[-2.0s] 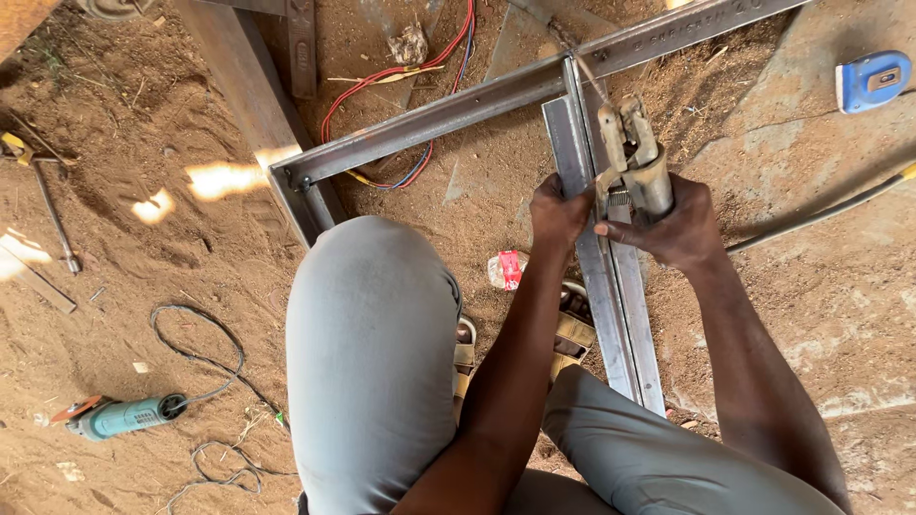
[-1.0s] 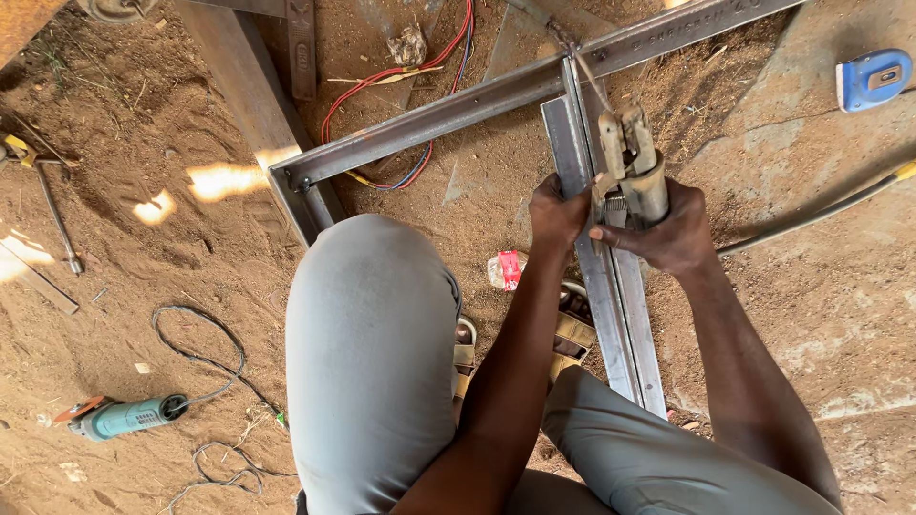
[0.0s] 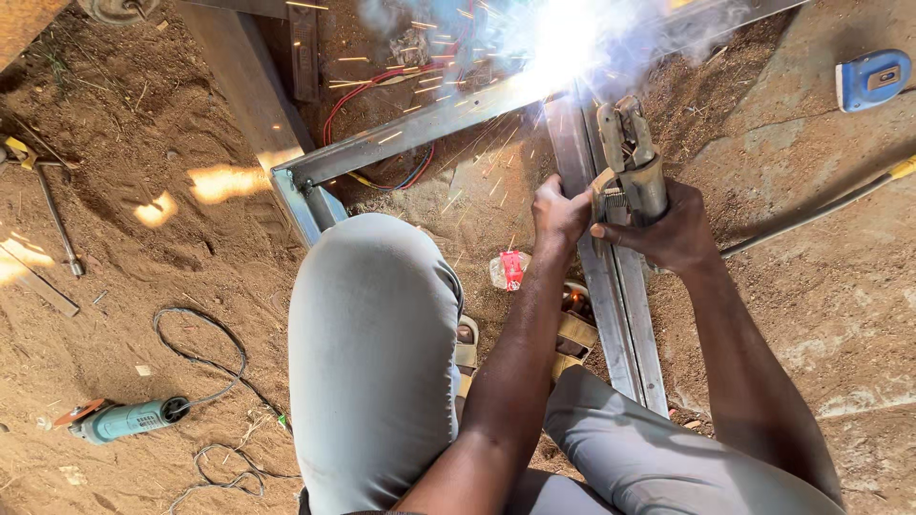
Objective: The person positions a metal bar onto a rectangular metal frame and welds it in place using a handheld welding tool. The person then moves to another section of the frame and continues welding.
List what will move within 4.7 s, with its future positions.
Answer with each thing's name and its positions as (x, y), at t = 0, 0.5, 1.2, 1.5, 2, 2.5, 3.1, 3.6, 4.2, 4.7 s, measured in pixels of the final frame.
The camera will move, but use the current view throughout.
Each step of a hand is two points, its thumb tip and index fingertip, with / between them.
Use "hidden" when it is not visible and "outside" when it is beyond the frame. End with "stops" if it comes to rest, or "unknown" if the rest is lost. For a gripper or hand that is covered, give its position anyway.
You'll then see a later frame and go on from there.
welding electrode holder with cable: (638, 172) (639, 171) (645, 164) (675, 184) (698, 183) (667, 195) (708, 206) (706, 234) (716, 244) (687, 241)
long steel angle bar: (601, 272) (602, 272) (602, 275) (602, 273) (603, 275) (604, 273) (602, 290) (595, 304) (599, 298) (604, 312)
left hand: (599, 186)/(579, 186) (603, 181)/(579, 186) (602, 181)/(580, 180) (607, 180)/(583, 185) (607, 176)/(590, 179) (609, 177)/(590, 177) (607, 204)/(590, 199) (575, 193)/(556, 181) (589, 174)/(536, 161) (623, 245)/(572, 243)
right hand: (600, 229)/(619, 198) (596, 230)/(613, 195) (598, 228)/(627, 201) (616, 229)/(641, 199) (633, 234)/(656, 209) (613, 256)/(650, 202) (676, 242)/(725, 235) (685, 267)/(726, 260) (685, 270)/(736, 254) (637, 284)/(667, 240)

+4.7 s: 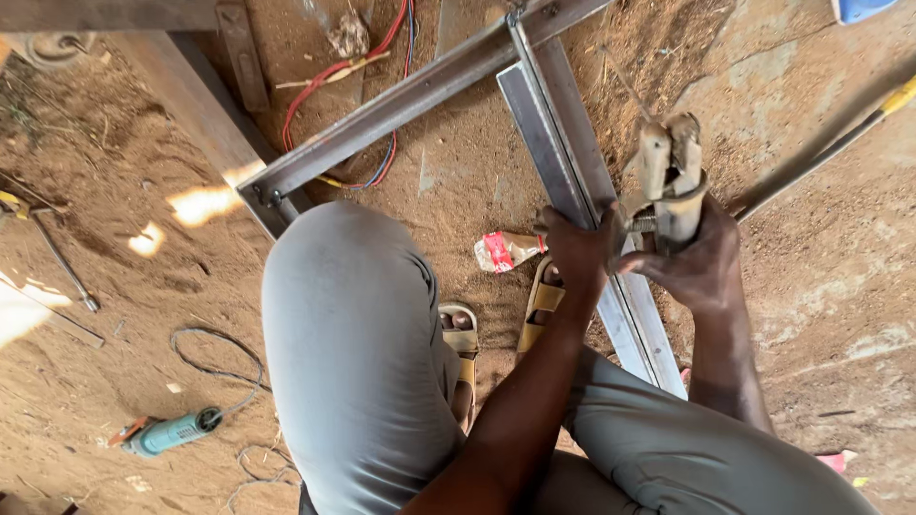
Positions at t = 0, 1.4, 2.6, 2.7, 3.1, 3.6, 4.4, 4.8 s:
welding electrode holder with cable: (676, 197) (611, 177) (609, 176) (609, 176) (610, 176) (710, 191) outside outside
long steel angle bar: (604, 279) (617, 293) (619, 295) (619, 295) (622, 298) (614, 300) (632, 290) (632, 290)
left hand: (616, 206)/(564, 211) (592, 207)/(585, 207) (614, 216)/(578, 209) (615, 215)/(577, 209) (621, 214)/(577, 212) (621, 208)/(579, 210) (517, 287)/(494, 283) (506, 391)/(504, 375)
right hand: (626, 251)/(655, 199) (573, 231)/(604, 182) (570, 231)/(604, 183) (572, 230)/(602, 181) (576, 229)/(602, 184) (624, 240)/(648, 208) outside outside

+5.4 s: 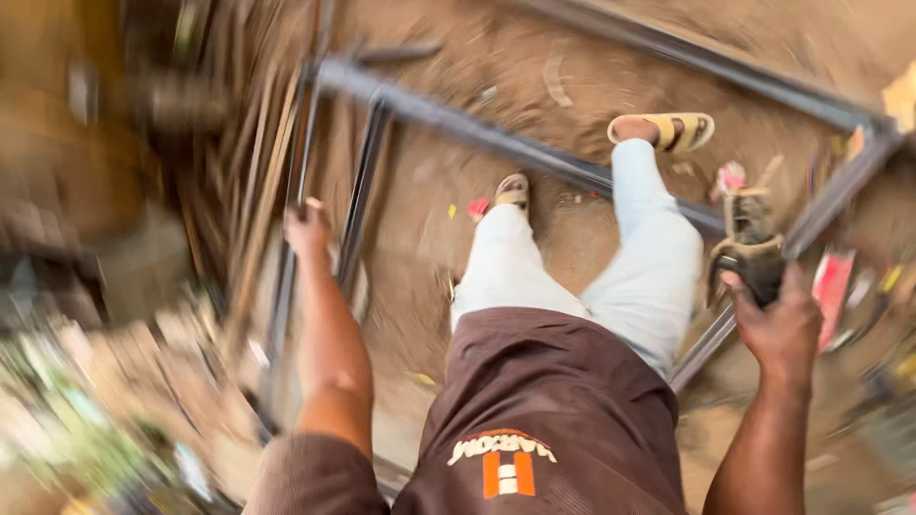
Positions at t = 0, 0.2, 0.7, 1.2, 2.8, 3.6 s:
welding electrode holder with cable: (751, 250) (651, 224) (311, 210) (358, 135) (352, 38) (336, 49)
long steel angle bar: (551, 160) (551, 160) (551, 160) (551, 160) (577, 124) (584, 117)
left hand: (322, 200)/(310, 209) (288, 286)/(283, 286) (451, 255)/(431, 240) (424, 231)/(423, 230) (385, 73)/(396, 90) (393, 75)/(398, 93)
right hand: (724, 279)/(768, 275) (676, 247)/(726, 234) (415, 212)/(408, 172) (441, 142)/(431, 116) (409, 39)/(390, 3) (393, 98)/(397, 82)

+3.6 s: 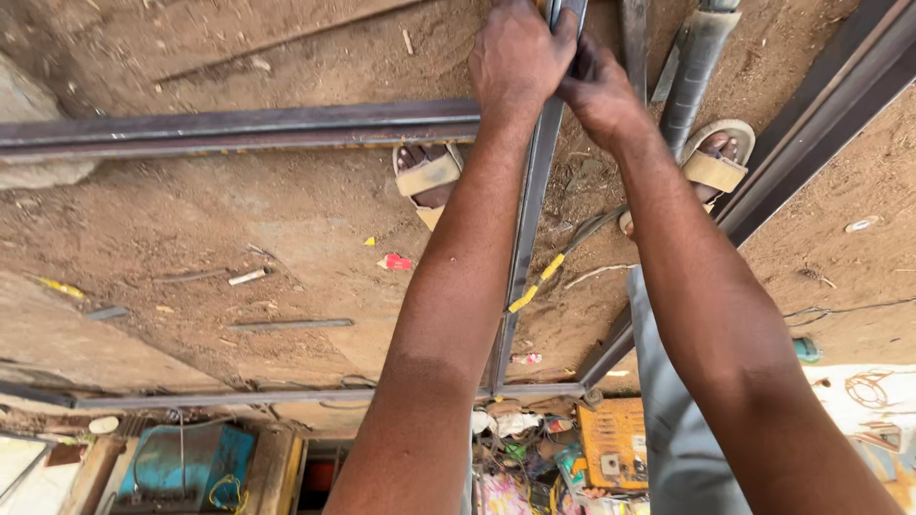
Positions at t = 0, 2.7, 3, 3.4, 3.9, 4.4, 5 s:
welding electrode holder with cable: (707, 36) (707, 36) (707, 36) (707, 36) (707, 36) (689, 43) (716, 87)
long steel angle bar: (537, 186) (523, 162) (522, 162) (520, 161) (529, 176) outside outside
right hand: (527, 76)/(553, 18) (502, 181)/(513, 148) (502, 181)/(516, 147) (501, 183)/(522, 140) (512, 181)/(534, 142) (617, 77)/(655, 81) (649, 136)/(665, 68)

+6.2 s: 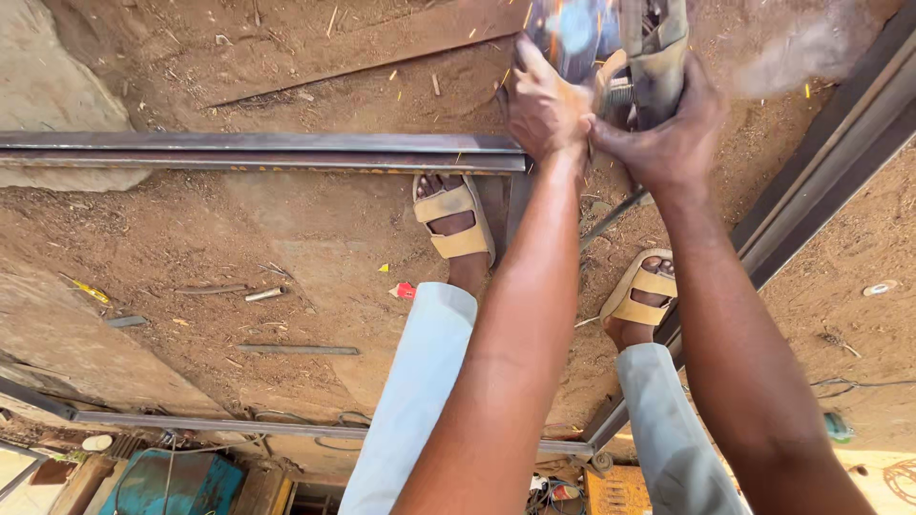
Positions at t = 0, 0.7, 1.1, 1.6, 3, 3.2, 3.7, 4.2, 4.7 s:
welding electrode holder with cable: (657, 60) (659, 56) (660, 55) (661, 50) (599, 56) (596, 52) (700, 86) (641, 75) (636, 74)
long steel angle bar: (580, 50) (575, 43) (582, 42) (579, 43) (539, 233) stops
left hand: (601, 62)/(517, 34) (608, 53)/(519, 28) (605, 57)/(522, 39) (592, 67)/(516, 30) (526, 181)/(483, 150) (517, 195)/(477, 165) (538, 298)/(507, 258) (589, 344)/(567, 290) (583, 334)/(563, 274)
right hand: (591, 121)/(644, 65) (591, 111)/(653, 53) (586, 116)/(649, 61) (590, 114)/(649, 51) (554, 100)/(618, 63) (550, 103)/(615, 69) (598, 128)/(689, 79) (560, 104)/(613, 61) (562, 92)/(617, 58)

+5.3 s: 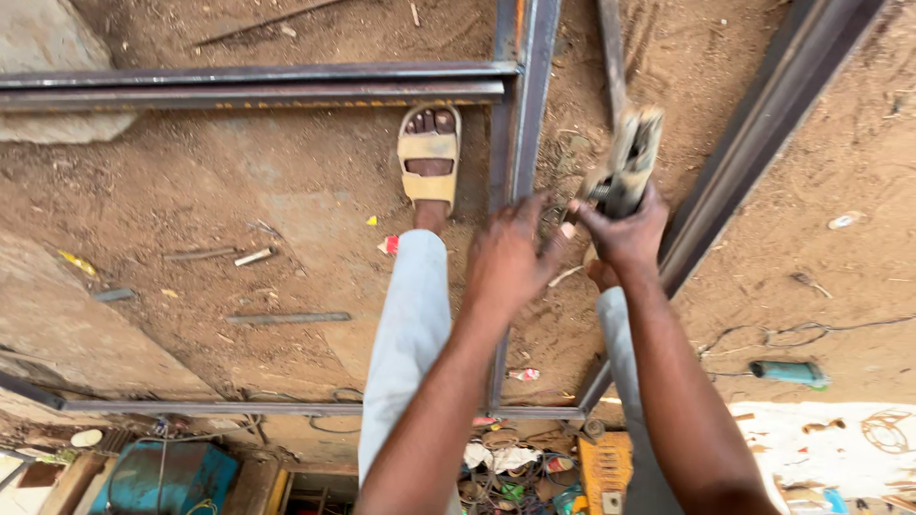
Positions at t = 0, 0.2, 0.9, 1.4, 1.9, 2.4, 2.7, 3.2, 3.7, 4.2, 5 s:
welding electrode holder with cable: (630, 169) (645, 234) (688, 318) (581, 259) (607, 129) (590, 98) (596, 88) (597, 86) (597, 84) (580, 136) (578, 208)
left hand: (559, 235)/(539, 193) (561, 247)/(543, 216) (671, 357)/(649, 338) (610, 363)/(596, 343) (633, 353)/(618, 324) (624, 337)/(607, 313) (623, 335)/(607, 310) (621, 332)/(604, 307) (624, 330)/(607, 304) (620, 332)/(600, 307) (602, 326)/(578, 309)
right hand: (572, 205)/(618, 173) (593, 265)/(637, 228) (654, 368)/(671, 319) (588, 278)/(592, 247) (590, 144)/(605, 116) (569, 114)/(580, 87) (574, 116)/(594, 81) (572, 117)/(590, 87) (573, 114)/(598, 74) (563, 164)/(575, 126) (584, 228)/(592, 204)

